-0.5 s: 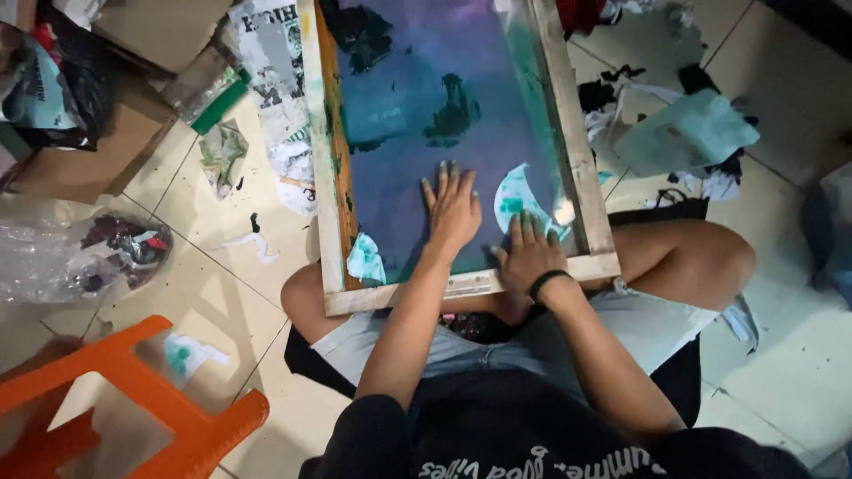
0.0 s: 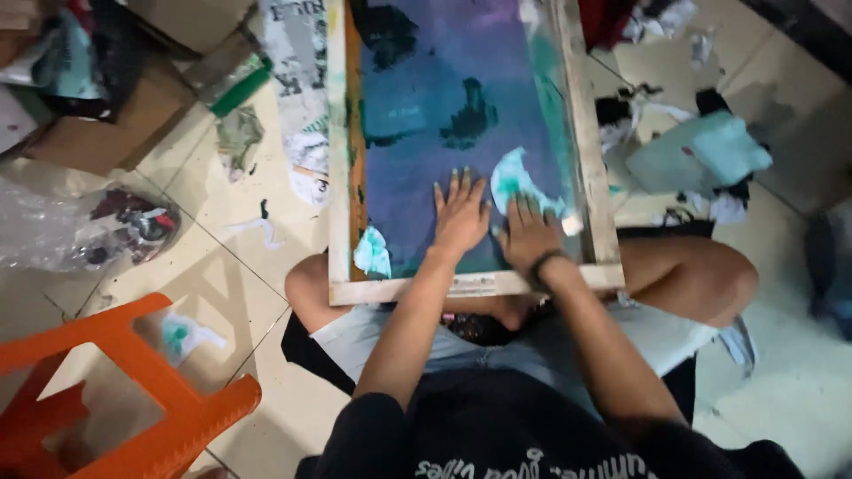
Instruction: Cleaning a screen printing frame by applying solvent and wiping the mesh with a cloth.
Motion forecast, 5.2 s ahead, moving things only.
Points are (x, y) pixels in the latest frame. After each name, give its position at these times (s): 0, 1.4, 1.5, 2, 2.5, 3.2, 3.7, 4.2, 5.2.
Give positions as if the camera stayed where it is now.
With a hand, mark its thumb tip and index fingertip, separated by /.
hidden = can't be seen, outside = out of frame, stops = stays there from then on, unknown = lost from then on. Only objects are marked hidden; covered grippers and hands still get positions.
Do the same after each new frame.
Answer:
white cloth with green stains: (516, 188) (530, 110) (526, 119) (529, 113) (531, 199) (528, 200) (534, 125) (527, 117) (543, 111)
left hand: (489, 204)/(484, 179) (494, 202)/(481, 183) (485, 196)/(470, 178) (472, 186)/(462, 173) (496, 197)/(492, 176) (493, 197)/(488, 177) (484, 197)/(477, 180) (490, 197)/(487, 179) (502, 203)/(495, 187)
right hand: (498, 231)/(511, 200) (500, 139)/(520, 110) (499, 162)/(517, 132) (497, 144)/(517, 114) (503, 239)/(522, 210) (502, 248)/(519, 211) (496, 165)/(522, 135) (495, 144)/(518, 114) (505, 142)/(536, 118)

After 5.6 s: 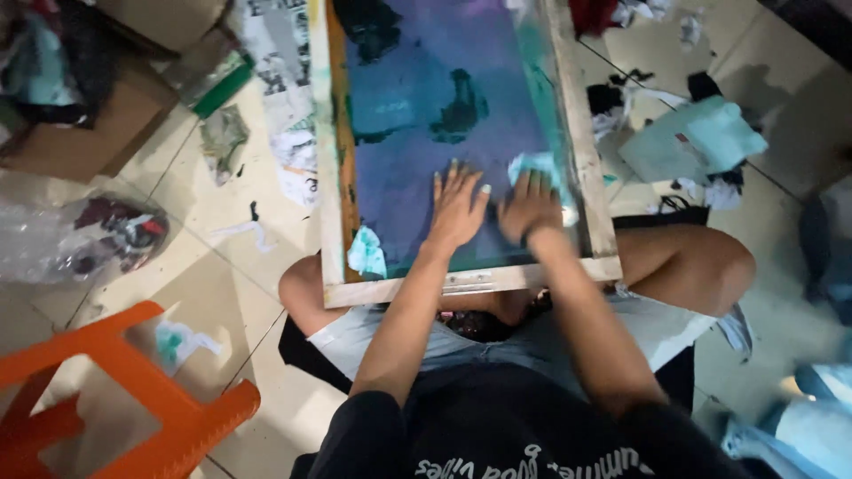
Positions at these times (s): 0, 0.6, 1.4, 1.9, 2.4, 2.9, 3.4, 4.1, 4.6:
white cloth with green stains: (535, 173) (527, 179) (518, 207) (504, 145) (522, 72) (516, 163) (539, 143) (532, 88) (533, 127)
left hand: (489, 187)/(483, 174) (497, 199)/(501, 172) (452, 169)/(460, 157) (438, 171)/(447, 162) (452, 181)/(460, 173) (468, 181)/(470, 177) (464, 183)/(466, 178) (466, 187)/(465, 183) (470, 190)/(471, 185)
right hand: (496, 203)/(526, 171) (499, 225)/(520, 190) (501, 254)/(512, 219) (479, 194)/(496, 158) (481, 98)/(514, 69) (485, 209)/(505, 167) (496, 196)/(530, 160) (488, 119)/(526, 94) (487, 148)/(522, 129)

